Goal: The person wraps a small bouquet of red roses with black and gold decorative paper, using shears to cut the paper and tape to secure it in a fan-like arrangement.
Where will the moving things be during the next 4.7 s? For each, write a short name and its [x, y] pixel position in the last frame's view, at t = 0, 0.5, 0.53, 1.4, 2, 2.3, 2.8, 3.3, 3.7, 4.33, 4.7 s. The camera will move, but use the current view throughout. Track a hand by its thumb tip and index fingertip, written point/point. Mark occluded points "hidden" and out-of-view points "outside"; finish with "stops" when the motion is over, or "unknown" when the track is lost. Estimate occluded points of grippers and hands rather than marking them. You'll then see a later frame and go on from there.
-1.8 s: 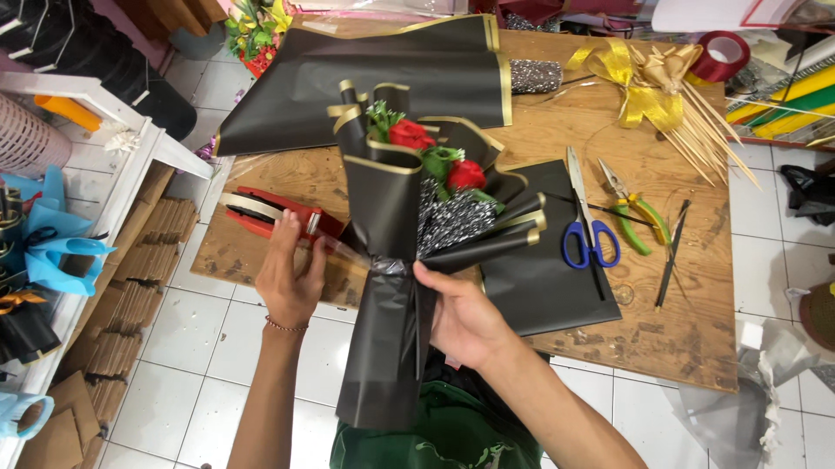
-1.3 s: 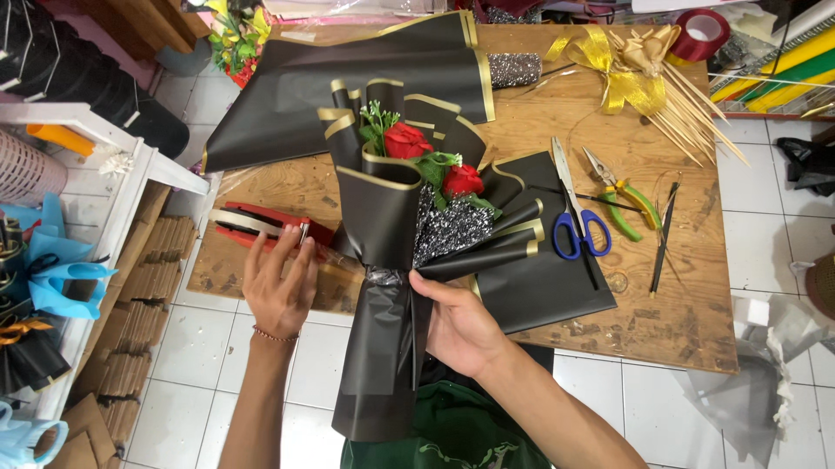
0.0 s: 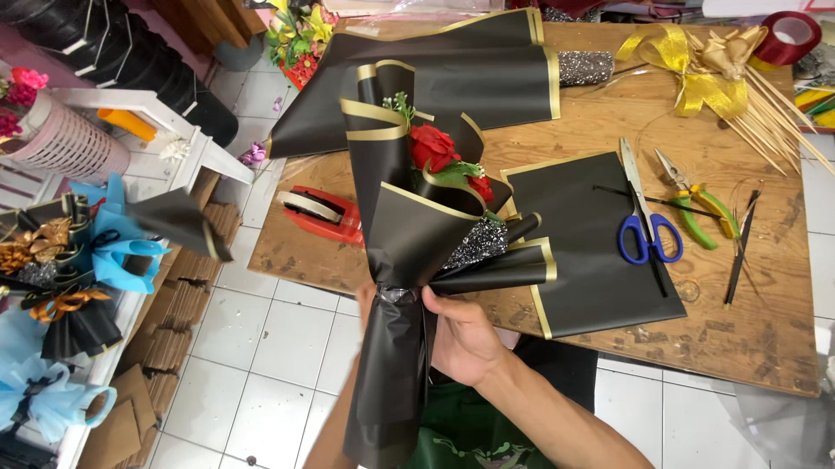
red rose bouquet in black and gold wrap: [415, 248] [412, 214] [410, 213] [404, 199] [398, 194] [419, 200] [410, 203] [427, 214] [417, 192] [406, 183] [397, 196]
left hand: [383, 293]/[382, 275] [407, 302]/[385, 249] [409, 299]/[389, 250] [423, 277]/[423, 253] [406, 270]/[401, 275] [422, 276]/[422, 252] [428, 281]/[426, 247] [437, 297]/[424, 274] [529, 287]/[541, 288] [530, 258]/[514, 220] [501, 221]/[550, 198]
right hand: [424, 294]/[398, 289] [410, 276]/[406, 253] [409, 276]/[406, 253] [423, 285]/[428, 276] [455, 272]/[453, 271] [439, 267]/[439, 262] [421, 274]/[431, 257] [429, 275]/[417, 274] [426, 257]/[432, 246] [434, 253]/[433, 249] [431, 276]/[427, 275]

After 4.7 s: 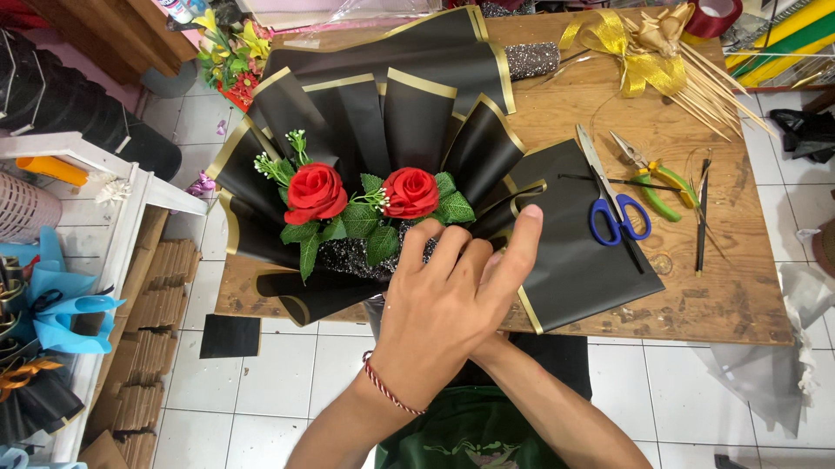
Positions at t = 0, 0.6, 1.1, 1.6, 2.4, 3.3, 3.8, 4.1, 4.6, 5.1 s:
red rose bouquet in black and gold wrap: [372, 228] [405, 240] [416, 221] [421, 159] stops
blue-handled scissors: [608, 195] [608, 195] [608, 195] [608, 195] [608, 195] [615, 199] [606, 200] [578, 265] [555, 300] [560, 305]
black gold-edged paper sheet: [574, 241] [574, 241] [574, 241] [574, 241] [555, 209] [483, 238] [423, 243] [424, 234] [446, 232] [449, 222]
left hand: [487, 239]/[535, 209] [370, 324]/[344, 281] [413, 285]/[400, 276] [428, 206]/[406, 206] [487, 304]/[477, 296] [543, 292]/[510, 257] [492, 249]/[504, 265] [499, 246]/[498, 249] [511, 251]/[510, 255] [525, 258]/[520, 260]
right hand: [415, 295]/[410, 293] [411, 300]/[402, 294] [415, 276]/[411, 266] [470, 268]/[485, 222] [598, 298]/[576, 271] [626, 225]/[647, 211] [611, 231]/[624, 227] [574, 300]/[566, 311] [543, 328]/[560, 335] [546, 342]/[568, 350]

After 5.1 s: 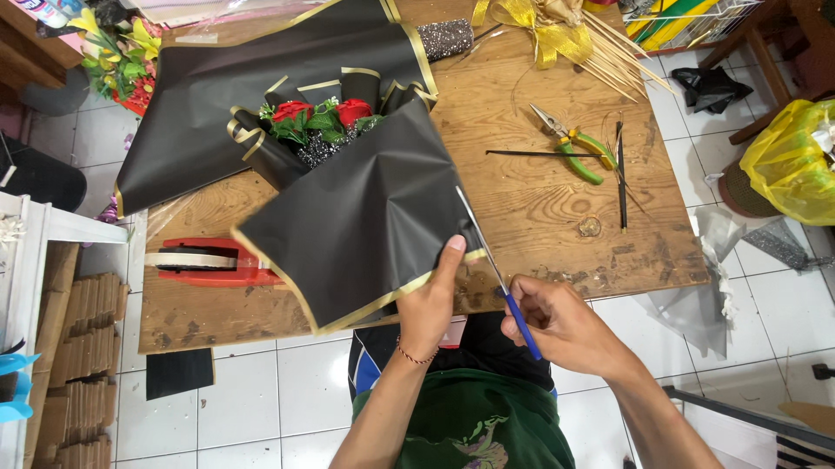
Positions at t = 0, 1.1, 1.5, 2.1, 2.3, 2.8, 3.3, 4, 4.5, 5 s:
blue-handled scissors: [501, 283] [493, 267] [489, 254] [488, 250] [489, 250] [492, 250] [529, 199] [558, 199] stops
black gold-edged paper sheet: [363, 219] [384, 242] [383, 247] [388, 251] [388, 252] [392, 253] [426, 235] [524, 279] [518, 240] [504, 257]
black gold-edged paper sheet: hidden hidden hidden hidden hidden hidden hidden [489, 212] [495, 217] [502, 223]
left hand: [461, 242]/[457, 244] [466, 292]/[460, 282] [465, 300]/[460, 293] [474, 311]/[470, 309] [475, 313]/[472, 312] [474, 317]/[473, 324] [498, 300]/[492, 309] [529, 291]/[534, 271] [469, 242]/[439, 278] [438, 227]/[428, 224]
right hand: [493, 322]/[515, 325] [487, 283]/[493, 304] [490, 265]/[494, 291] [494, 265]/[496, 289] [496, 265]/[501, 289] [501, 261]/[502, 288] [538, 224]/[562, 233] [552, 234]/[568, 194] [580, 239]/[602, 214] [563, 238]/[598, 205]

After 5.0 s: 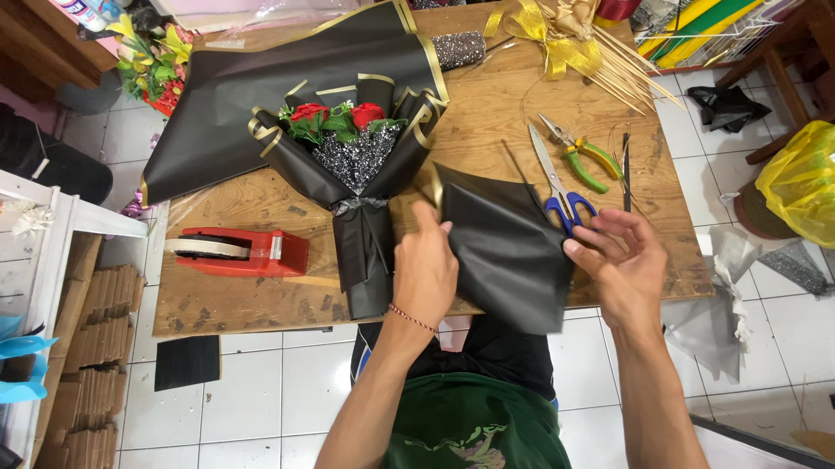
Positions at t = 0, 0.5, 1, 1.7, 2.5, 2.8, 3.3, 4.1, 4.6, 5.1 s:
black gold-edged paper sheet: [502, 250] [412, 277] [381, 294] [352, 302] [358, 264] [350, 270] [336, 270] [355, 266] [365, 262] [373, 264]
black gold-edged paper sheet: [505, 224] [512, 230] [509, 209] [460, 227] stops
left hand: [444, 227]/[435, 224] [361, 249]/[357, 249] [337, 252]/[335, 267] [301, 280]/[315, 275] [315, 272]/[310, 270] [324, 265]/[314, 292] [328, 284]/[329, 268] [350, 265]/[352, 264] [344, 257]/[338, 277] [355, 266]/[337, 278]
right hand: [566, 242]/[602, 212] [530, 249]/[526, 235] [477, 228]/[490, 212] [421, 247]/[416, 256] [409, 241]/[415, 268] [394, 230]/[420, 260] [378, 239]/[405, 276] [396, 258]/[371, 272] [382, 252]/[419, 285] [389, 254]/[413, 295]

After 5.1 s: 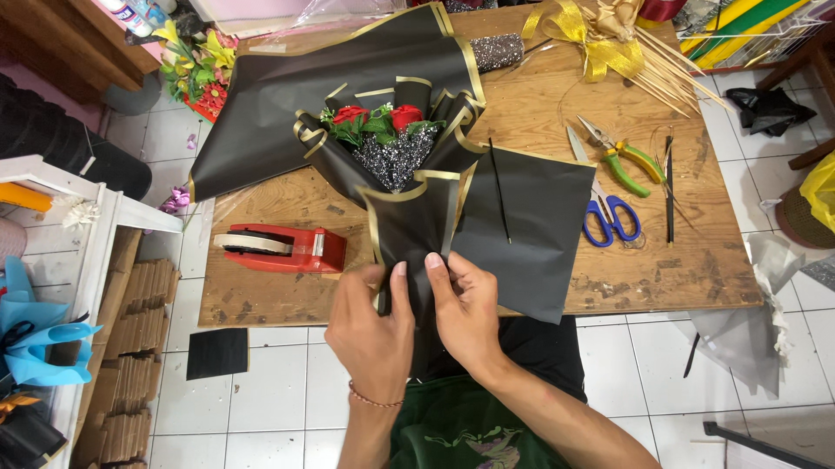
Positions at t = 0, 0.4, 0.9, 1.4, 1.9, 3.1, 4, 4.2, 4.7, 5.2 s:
black gold-edged paper sheet: [415, 264] [416, 265] [411, 270] [422, 266] [428, 265] [419, 273] [398, 233] [407, 229] [403, 229] [400, 232]
left hand: [398, 267]/[380, 277] [415, 276]/[393, 292] [413, 286]/[413, 262] [422, 260]/[424, 255] [411, 258]/[405, 272] [419, 276]/[406, 265] [380, 214]/[381, 216] [388, 209]/[387, 212] [383, 211]/[379, 217] [384, 212]/[385, 213]
right hand: [431, 255]/[453, 296] [429, 260]/[449, 301] [444, 250]/[432, 283] [462, 268]/[441, 251] [452, 258]/[437, 284] [432, 275]/[418, 296] [401, 210]/[404, 220] [409, 211]/[411, 215] [403, 203]/[405, 203] [402, 204]/[410, 198]

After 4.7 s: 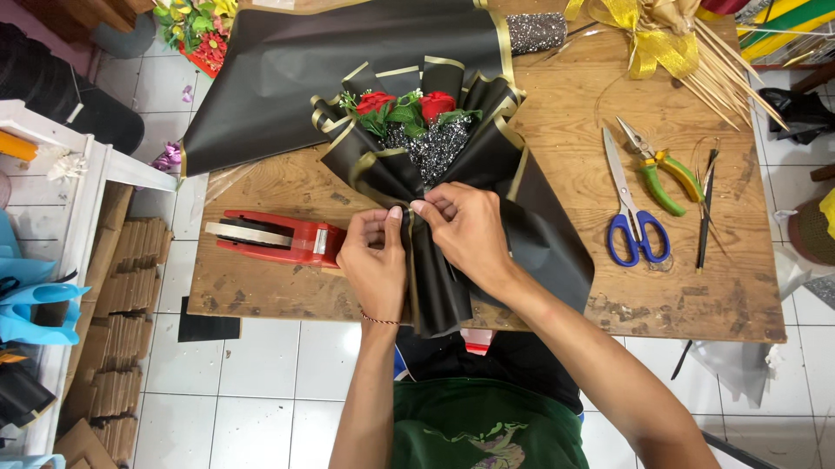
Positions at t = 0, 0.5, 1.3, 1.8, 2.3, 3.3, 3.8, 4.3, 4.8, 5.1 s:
left hand: [396, 209]/[391, 215] [397, 209]/[398, 211] [400, 210]/[402, 214] [409, 211]/[400, 207] [416, 204]/[404, 205] [418, 208]/[401, 207] [415, 203]/[401, 206] [408, 206]/[395, 205] [406, 203]/[378, 201] [403, 203]/[389, 198]
right hand: [420, 204]/[422, 204] [418, 204]/[429, 199] [420, 207]/[440, 196] [421, 206]/[440, 194] [422, 209]/[445, 194] [428, 211]/[456, 206] [411, 196]/[407, 185] [402, 191]/[390, 173] [423, 209]/[438, 190] [421, 213]/[445, 184]

